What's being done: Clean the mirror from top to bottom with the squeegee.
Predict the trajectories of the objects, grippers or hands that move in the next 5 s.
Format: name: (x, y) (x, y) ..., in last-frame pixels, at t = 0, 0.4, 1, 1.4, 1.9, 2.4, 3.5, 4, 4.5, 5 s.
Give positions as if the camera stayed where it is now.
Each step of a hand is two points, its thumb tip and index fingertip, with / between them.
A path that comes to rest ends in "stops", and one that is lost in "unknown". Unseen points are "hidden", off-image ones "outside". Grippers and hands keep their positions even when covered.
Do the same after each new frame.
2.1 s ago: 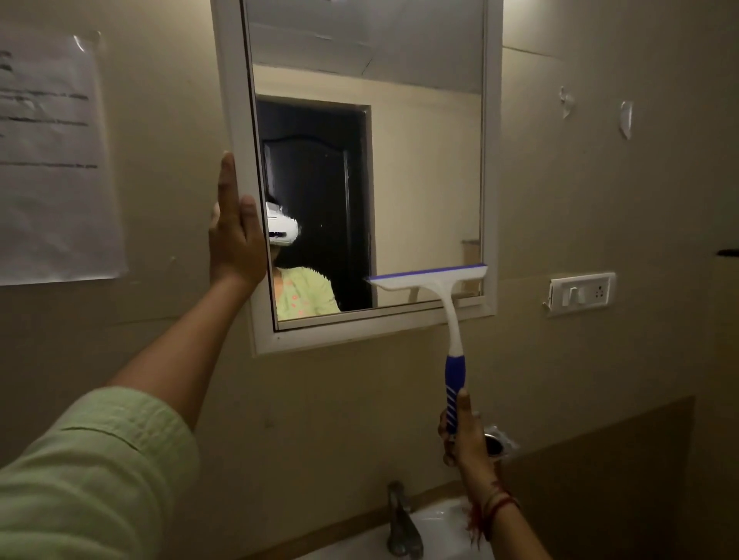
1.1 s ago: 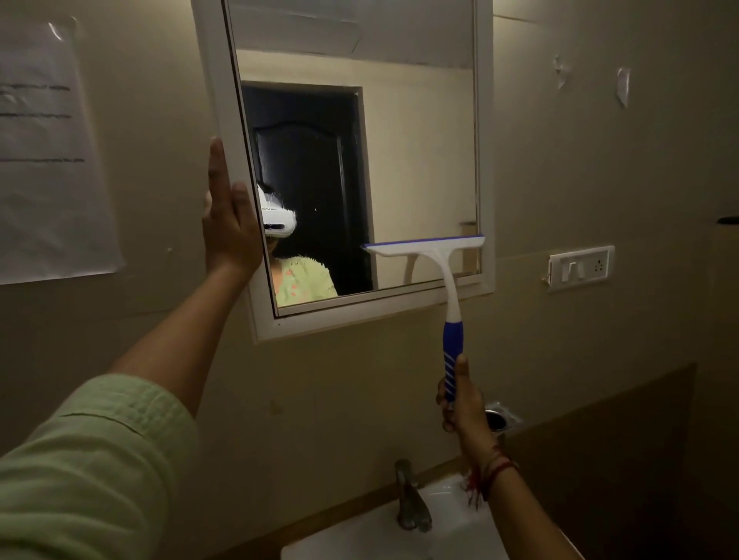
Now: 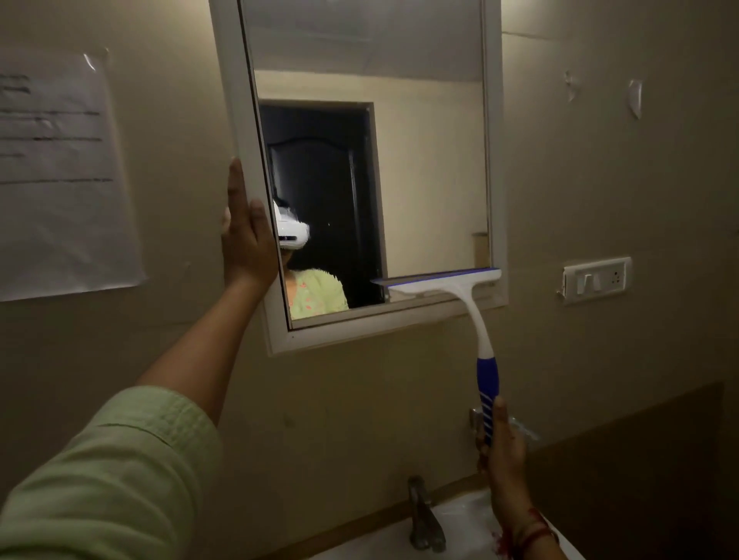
white squeegee with blue handle: (485, 349) (495, 196) (355, 27) (334, 10) (341, 25) (349, 43) (353, 100) (355, 131) (359, 167) (361, 217)
right hand: (496, 401)/(472, 422) (462, 273)/(430, 285) (361, 89)/(333, 115) (349, 66)/(322, 82) (356, 77)/(329, 101) (363, 95)/(341, 112) (362, 156)/(334, 182) (359, 185)/(337, 219) (362, 223)/(337, 242) (362, 273)/(340, 298)

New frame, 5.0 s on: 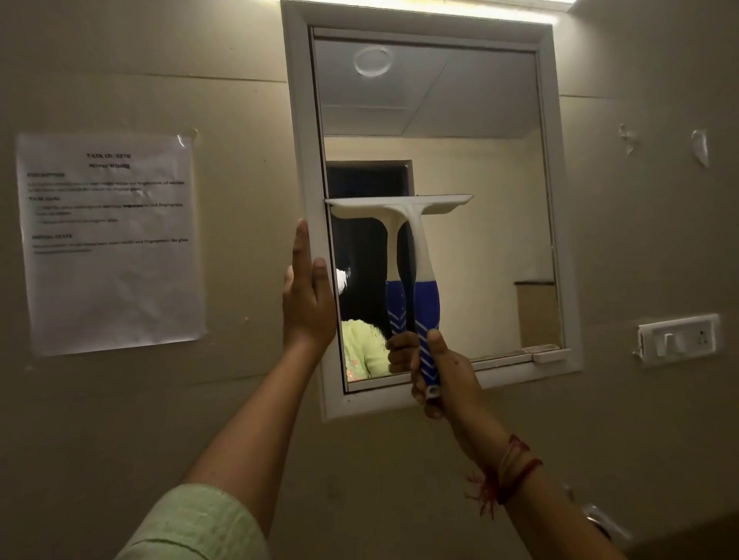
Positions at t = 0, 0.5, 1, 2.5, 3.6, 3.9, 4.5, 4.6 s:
white squeegee with blue handle: (425, 275) (430, 324) (436, 389) (505, 209) (469, 103) (476, 111) (484, 175) (486, 184)
right hand: (427, 335)/(401, 360) (435, 385)/(416, 420) (442, 450)/(424, 483) (506, 282)/(470, 288) (480, 145)/(451, 167) (491, 151)/(465, 174) (499, 217)/(472, 241) (500, 225)/(472, 248)

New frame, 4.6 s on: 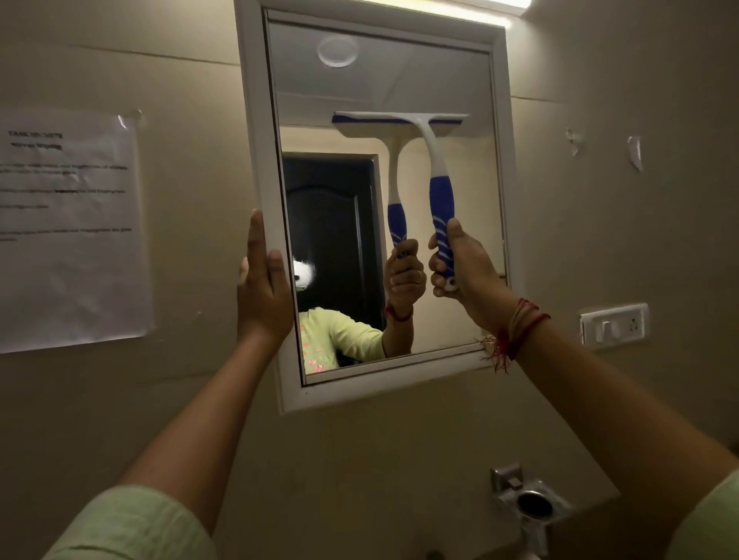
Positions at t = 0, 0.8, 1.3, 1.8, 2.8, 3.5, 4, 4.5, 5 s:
white squeegee with blue handle: (440, 178) (455, 264) (459, 320) (457, 396) (504, 291) (476, 105) (476, 100) (484, 166) (492, 228)
right hand: (453, 218)/(427, 240) (467, 306)/(443, 327) (468, 365)/(447, 394) (469, 447)/(447, 468) (508, 341)/(476, 367) (492, 133)/(467, 170) (491, 126)/(465, 156) (498, 192)/(478, 232) (507, 256)/(489, 294)

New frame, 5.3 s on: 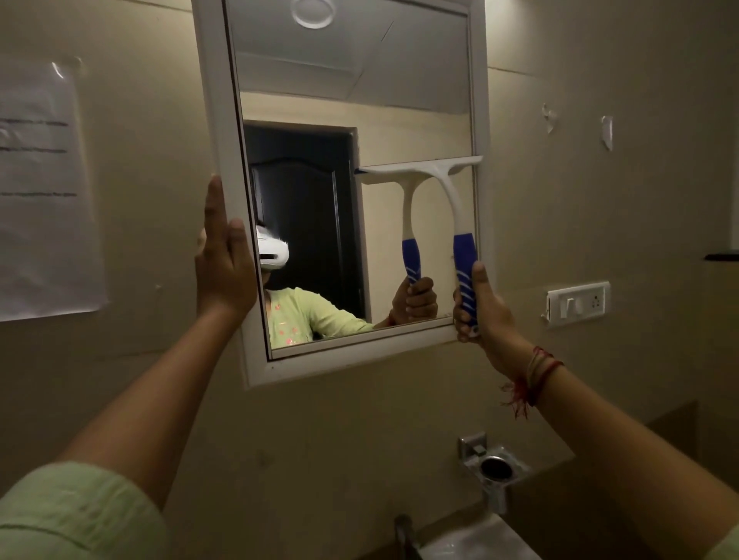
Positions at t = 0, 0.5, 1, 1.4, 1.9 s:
white squeegee with blue handle: (463, 232) (464, 280) (467, 351) (468, 393) (479, 372)
right hand: (476, 261)/(455, 300) (478, 314)/(456, 351) (484, 392)/(462, 420) (479, 432)/(463, 463) (492, 418)/(463, 447)

